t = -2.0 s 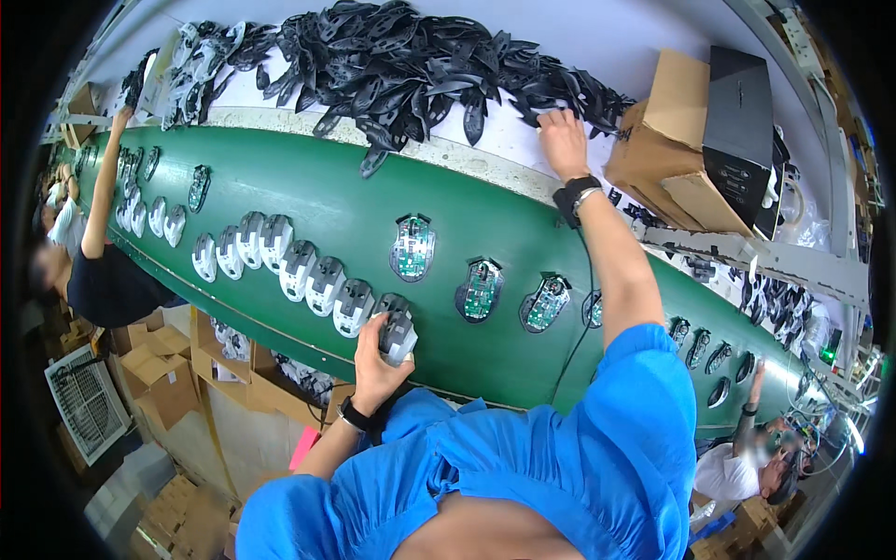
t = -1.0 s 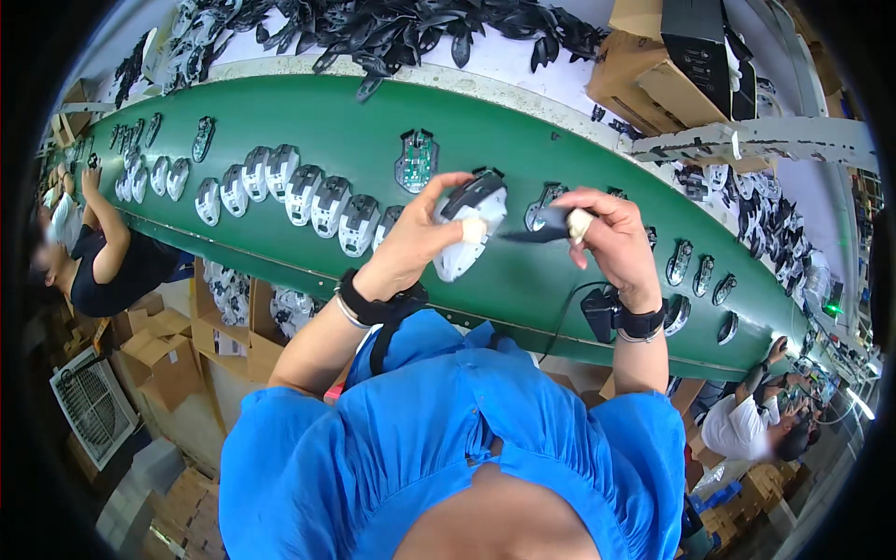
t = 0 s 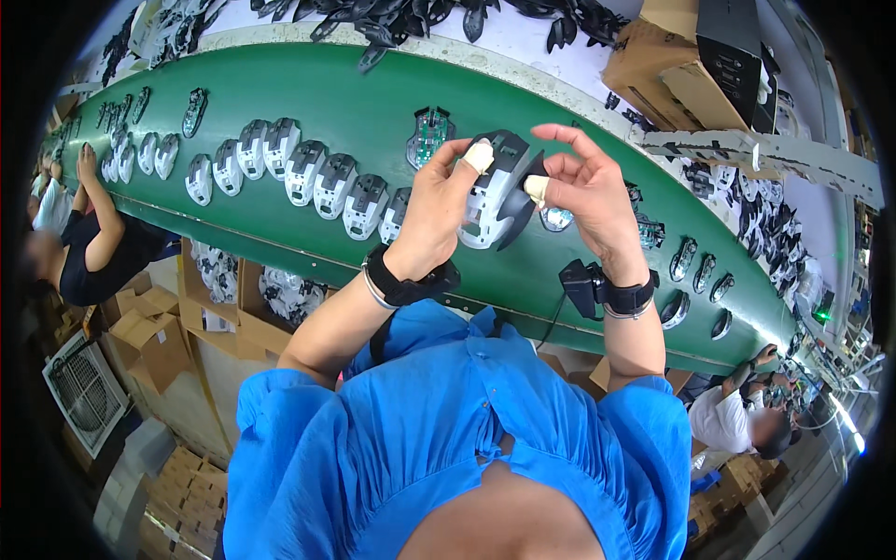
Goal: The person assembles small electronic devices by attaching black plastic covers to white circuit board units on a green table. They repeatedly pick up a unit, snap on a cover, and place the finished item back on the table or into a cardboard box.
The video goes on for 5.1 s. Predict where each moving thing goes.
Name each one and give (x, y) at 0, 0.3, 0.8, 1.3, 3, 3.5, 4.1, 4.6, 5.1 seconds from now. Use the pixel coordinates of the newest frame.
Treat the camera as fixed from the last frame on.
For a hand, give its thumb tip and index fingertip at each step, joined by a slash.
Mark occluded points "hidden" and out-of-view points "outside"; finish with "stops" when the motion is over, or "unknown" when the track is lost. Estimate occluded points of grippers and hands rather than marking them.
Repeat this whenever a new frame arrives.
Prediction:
white and grey mouse shell: (490, 190) (479, 174) (489, 152) (490, 258) (373, 192) (372, 211) (405, 231) (447, 261) (473, 329)
black plastic side cover: (522, 200) (509, 187) (519, 160) (500, 310) (389, 208) (402, 239) hidden hidden hidden
black plastic side cover: hidden hidden hidden hidden (486, 146) (423, 217) (459, 240) (464, 274) (473, 334)
left hand: (483, 150)/(483, 142) (476, 142)/(474, 132) (504, 207)/(488, 157) (487, 314)/(491, 236) (372, 155)/(413, 147) (400, 178)/(428, 161) (449, 256)/(442, 177) (450, 298)/(449, 204) (450, 351)/(467, 302)
right hand: (536, 184)/(537, 128) (524, 167)/(545, 116) (521, 159)/(525, 139) (501, 308)/(498, 224) (502, 149)/(511, 115) (445, 234)/(428, 201) (459, 252)/(449, 171) (485, 270)/(481, 207) (477, 345)/(483, 300)

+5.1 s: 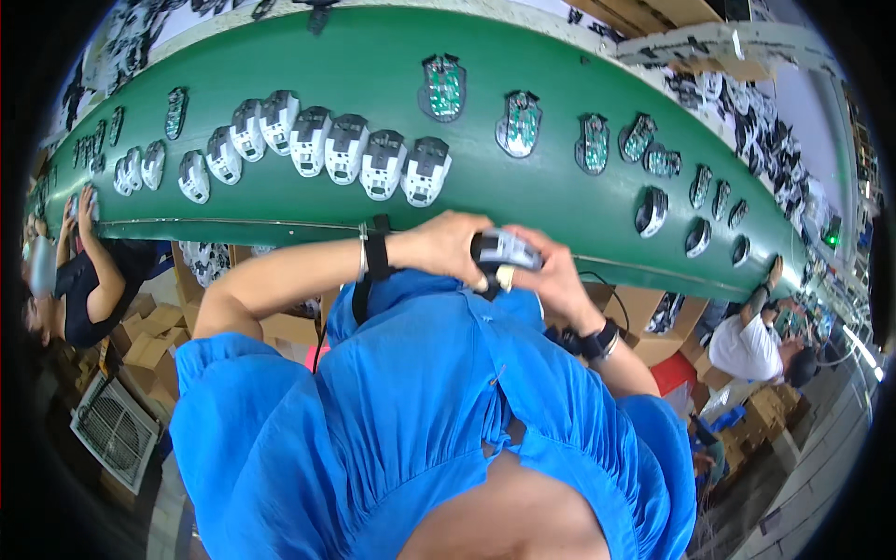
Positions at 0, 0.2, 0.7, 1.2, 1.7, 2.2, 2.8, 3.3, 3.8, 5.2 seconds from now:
white and grey mouse shell: (507, 252) (533, 215) (574, 201) (592, 205) (610, 210) stops
white and grey mouse shell: (426, 171) (426, 171) (426, 171) (426, 171) (429, 170) (414, 56) (385, 78) (404, 164) (402, 77) (372, 77)
black plastic side cover: (501, 266) (519, 235) (561, 204) hidden hidden hidden hidden hidden hidden hidden
black plastic side cover: hidden hidden hidden hidden outside (461, 58) (434, 69) (453, 184) (428, 122) (364, 120)
left hand: (481, 287)/(490, 237) (488, 255)/(496, 203) (467, 224)/(490, 160) (414, 187)/(382, 143) (430, 202)/(422, 154) (405, 39)/(416, 38) (390, 73)/(380, 54) (425, 239)/(416, 139) (390, 135)/(397, 70) (343, 30)/(422, 55)
right hand: (508, 276)/(507, 231) (527, 245)/(531, 194) (562, 217)/(584, 203) (523, 40)/(537, 29) outside (471, 77)/(472, 75) (420, 88)/(413, 74) (451, 185)/(435, 115) (415, 160)/(394, 63) (448, 58)/(404, 39)

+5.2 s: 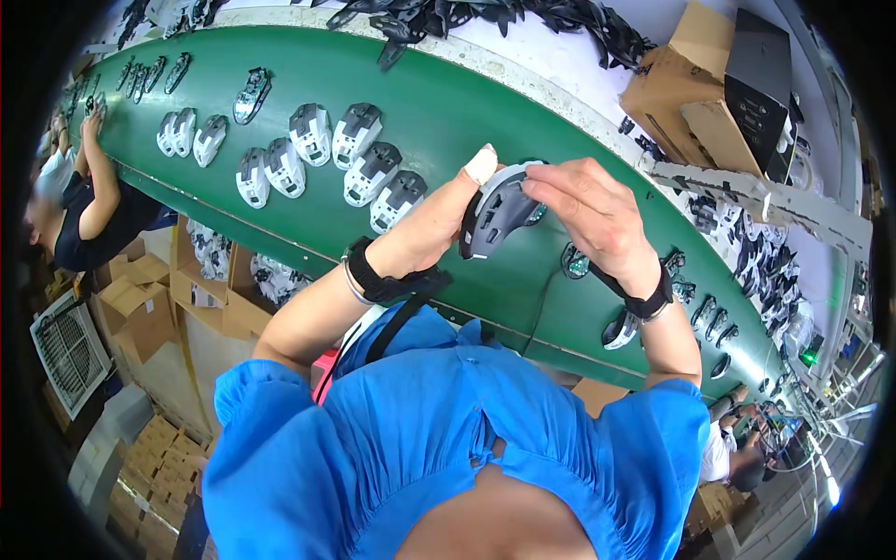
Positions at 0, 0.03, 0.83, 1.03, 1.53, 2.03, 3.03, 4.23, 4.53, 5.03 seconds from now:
white and grey mouse shell: (497, 207) (496, 210) (474, 224) (476, 210) (471, 217) (477, 214) (480, 289) (572, 320) (588, 325) (588, 325)
white and grey mouse shell: (420, 228) (420, 228) (420, 228) (420, 228) (420, 228) (420, 228) (420, 228) (422, 238) (434, 171) (445, 200)
black plastic side cover: (504, 217) (503, 220) (486, 243) (490, 228) (479, 246) (485, 232) (475, 299) hidden hidden hidden
black plastic side cover: hidden hidden hidden hidden hidden hidden hidden hidden (543, 115) (468, 207)
left hand: (483, 145)/(526, 178) (482, 147)/(525, 179) (498, 218)/(508, 191) (492, 233)/(496, 173) (485, 235)/(488, 186) (480, 263)/(480, 190) (456, 311)/(471, 258) (414, 263)/(416, 214) (434, 170)/(435, 154) (436, 159)/(466, 161)
right hand: (555, 206)/(535, 185) (553, 213)/(532, 193) (537, 236)/(509, 197) (534, 224)/(545, 143) (503, 217)/(497, 177) (509, 210)/(500, 175) (482, 309)/(488, 258) (599, 42)/(598, 41) (562, 116)/(557, 84) (504, 207)/(466, 181)

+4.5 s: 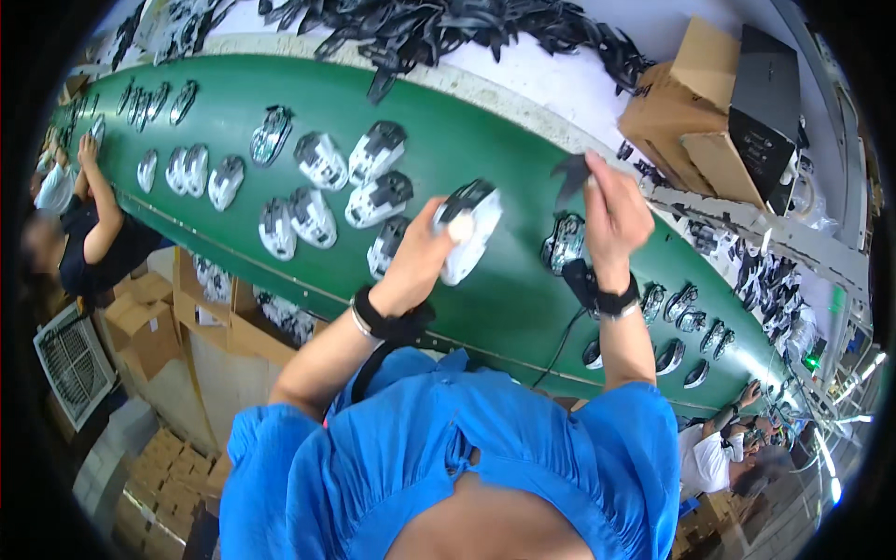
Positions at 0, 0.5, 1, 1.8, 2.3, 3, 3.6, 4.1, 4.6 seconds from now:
white and grey mouse shell: (468, 231) (489, 261) (483, 253) (454, 421) (407, 227) (395, 187) (421, 207) (418, 201) (402, 222)
black plastic side cover: (571, 178) (511, 283) (508, 270) (463, 437) hidden hidden hidden hidden hidden
black plastic side cover: hidden hidden hidden hidden hidden (508, 73) (430, 235) (426, 235) (417, 237)
left hand: (468, 228)/(464, 207) (477, 231)/(502, 227) (484, 263)/(476, 221) (448, 447)/(462, 376) (390, 217)/(431, 200) (353, 170)/(395, 155) (396, 216)/(408, 182) (371, 200)/(404, 174) (422, 251)/(398, 192)
right hand: (588, 176)/(587, 150) (539, 277)/(514, 267) (502, 297)/(506, 258) (465, 453)/(460, 375) (449, 168)/(435, 114) (521, 78)/(518, 83) (442, 251)/(459, 254) (428, 249)/(446, 253) (420, 283)/(433, 269)

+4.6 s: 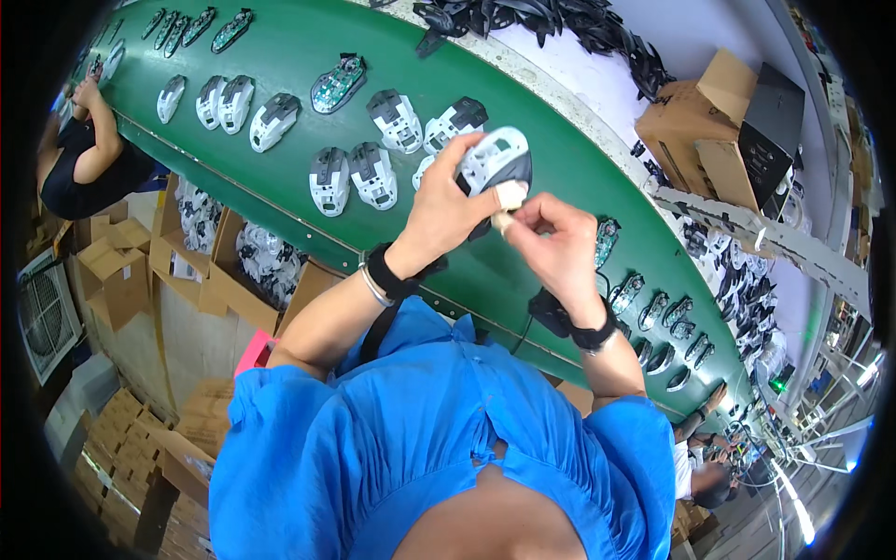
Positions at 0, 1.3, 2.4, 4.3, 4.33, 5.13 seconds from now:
white and grey mouse shell: (493, 168) (538, 331) hidden (594, 336) stops
white and grey mouse shell: (452, 217) (452, 217) (435, 210) (472, 197) (473, 194) (399, 155)
black plastic side cover: (510, 182) (525, 340) hidden hidden hidden hidden
left hand: (517, 193)/(491, 142) (505, 362)/(519, 309) (435, 246)/(431, 204) (476, 251)/(472, 190) (476, 244)/(474, 186) (382, 128)/(431, 133)
right hand: (505, 223)/(519, 212) (531, 351)/(538, 307) (584, 52)/(590, 45) (488, 235)/(499, 220) (486, 233)/(498, 215) (410, 194)/(406, 125)

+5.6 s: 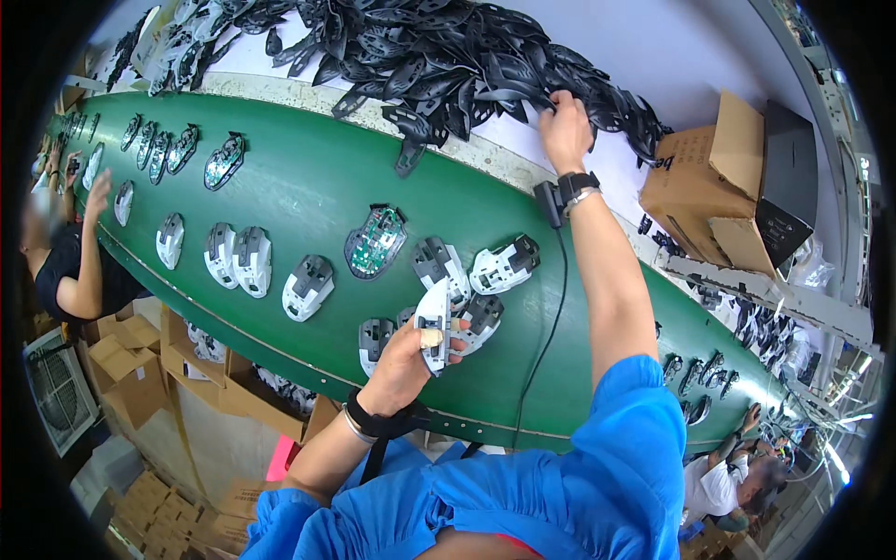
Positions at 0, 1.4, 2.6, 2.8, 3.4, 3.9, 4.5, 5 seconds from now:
white and grey mouse shell: (434, 325) (544, 377) (533, 366) (541, 380) (516, 344) (509, 340) (496, 338) (486, 343)
black plastic side cover: hidden (638, 335) (549, 376) (549, 401) (530, 362) (524, 353) (496, 361) (489, 362)
left hand: (433, 331)/(453, 308) (552, 406)/(550, 342) (551, 396)/(538, 342) (548, 414)/(544, 342) (511, 339)/(517, 309) (522, 363)/(507, 314) (476, 335)/(499, 310) (466, 342)/(490, 316)
right hand: (549, 114)/(556, 99) (630, 344)/(636, 326) (529, 407)/(562, 371) (551, 421)/(579, 338) (539, 380)/(550, 370) (527, 371)/(538, 369) (496, 392)/(505, 394) (486, 396)/(493, 400)

